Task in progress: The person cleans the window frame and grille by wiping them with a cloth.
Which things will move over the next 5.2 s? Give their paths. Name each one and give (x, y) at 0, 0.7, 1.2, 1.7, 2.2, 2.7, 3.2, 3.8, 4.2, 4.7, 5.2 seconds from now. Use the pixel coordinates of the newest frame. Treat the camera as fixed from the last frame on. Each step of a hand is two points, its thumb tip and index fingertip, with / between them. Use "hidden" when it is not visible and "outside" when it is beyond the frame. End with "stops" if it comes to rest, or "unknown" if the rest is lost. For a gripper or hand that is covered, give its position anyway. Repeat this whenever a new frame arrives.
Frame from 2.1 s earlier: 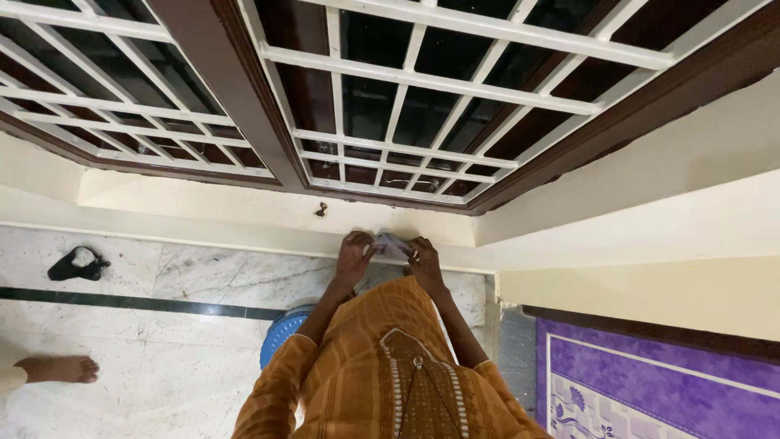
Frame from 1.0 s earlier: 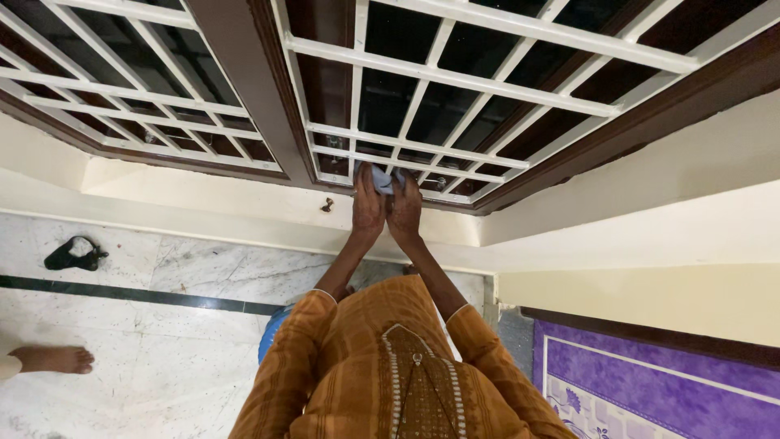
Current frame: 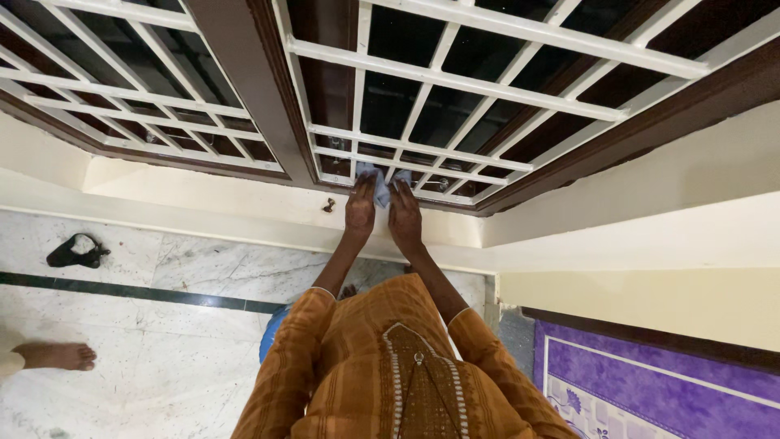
left hand: (367, 197)/(375, 174) (369, 200)/(375, 176) (372, 195)/(376, 170) (374, 189)/(375, 167) (393, 204)/(376, 171) (391, 205)/(380, 174) (393, 206)/(383, 176) (396, 205)/(378, 175) (390, 203)/(376, 172) (390, 195)/(379, 168) (381, 191)/(377, 164)
right hand: (394, 204)/(391, 186) (399, 209)/(394, 185) (399, 207)/(396, 183) (397, 201)/(403, 174) (391, 205)/(399, 177) (390, 208)/(397, 181) (390, 209)/(395, 183) (393, 204)/(403, 181) (391, 204)/(402, 178) (391, 198)/(401, 175) (391, 203)/(396, 180)

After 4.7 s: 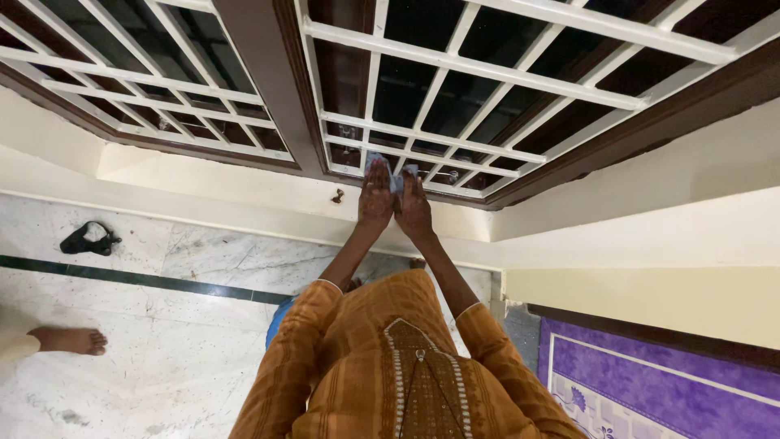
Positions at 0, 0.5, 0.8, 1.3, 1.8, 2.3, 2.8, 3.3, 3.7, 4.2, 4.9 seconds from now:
light blue cloth: (392, 176) (389, 175) (376, 183) (365, 190) (357, 177) (355, 177) (353, 173) (353, 172) stops
left hand: (395, 192)/(384, 164) (386, 187)/(382, 160) (378, 206)/(375, 185) (335, 179)/(330, 174) (353, 191)/(346, 167) (346, 186)/(347, 165) (343, 180)/(344, 163) (346, 191)/(350, 160) (348, 190)/(350, 159) (351, 182)/(348, 159) (352, 180)/(349, 162)
right hand: (396, 195)/(406, 171) (395, 200)/(400, 176) (392, 212)/(393, 196) (400, 197)/(396, 188) (366, 200)/(369, 172) (376, 198)/(373, 169) (376, 189)/(373, 170) (376, 194)/(370, 169) (376, 193)/(373, 170) stops

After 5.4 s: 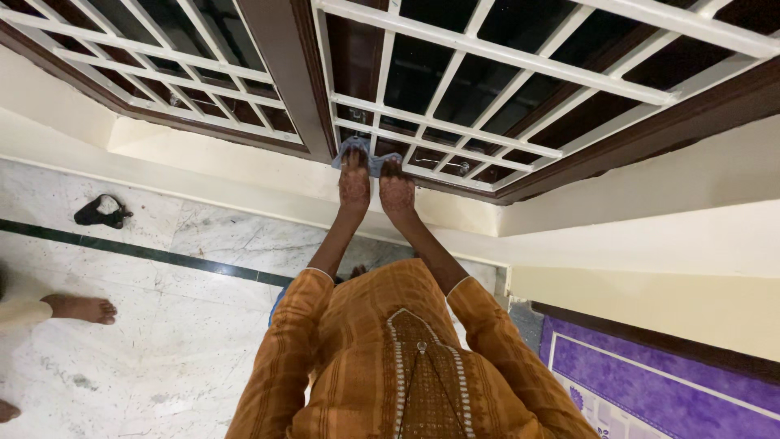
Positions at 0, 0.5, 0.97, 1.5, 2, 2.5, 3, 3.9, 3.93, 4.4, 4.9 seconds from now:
left hand: (363, 171)/(361, 154) (360, 176)/(359, 156) (358, 171)/(357, 155) (361, 178)/(358, 166) (359, 168)/(357, 150) (359, 169)/(359, 148) (356, 166)/(356, 145) (360, 169)/(360, 155) (359, 169)/(360, 154) (355, 172)/(359, 156) (361, 152)/(358, 143)
right hand: (386, 175)/(387, 157) (384, 180)/(384, 162) (383, 175)/(383, 157) (379, 178)/(380, 169) (383, 175)/(384, 173) (387, 174)/(386, 155) (386, 174)/(385, 159) (390, 182)/(389, 173) (390, 180)/(388, 168) (382, 171)/(378, 159) (384, 153)/(382, 145)

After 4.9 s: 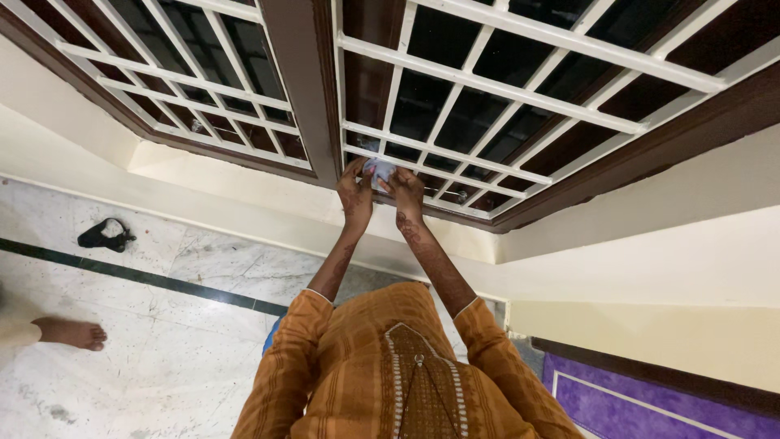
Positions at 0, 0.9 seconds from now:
left hand: (369, 167)/(367, 159) (369, 187)/(372, 178)
right hand: (391, 173)/(389, 166) (386, 193)/(384, 179)

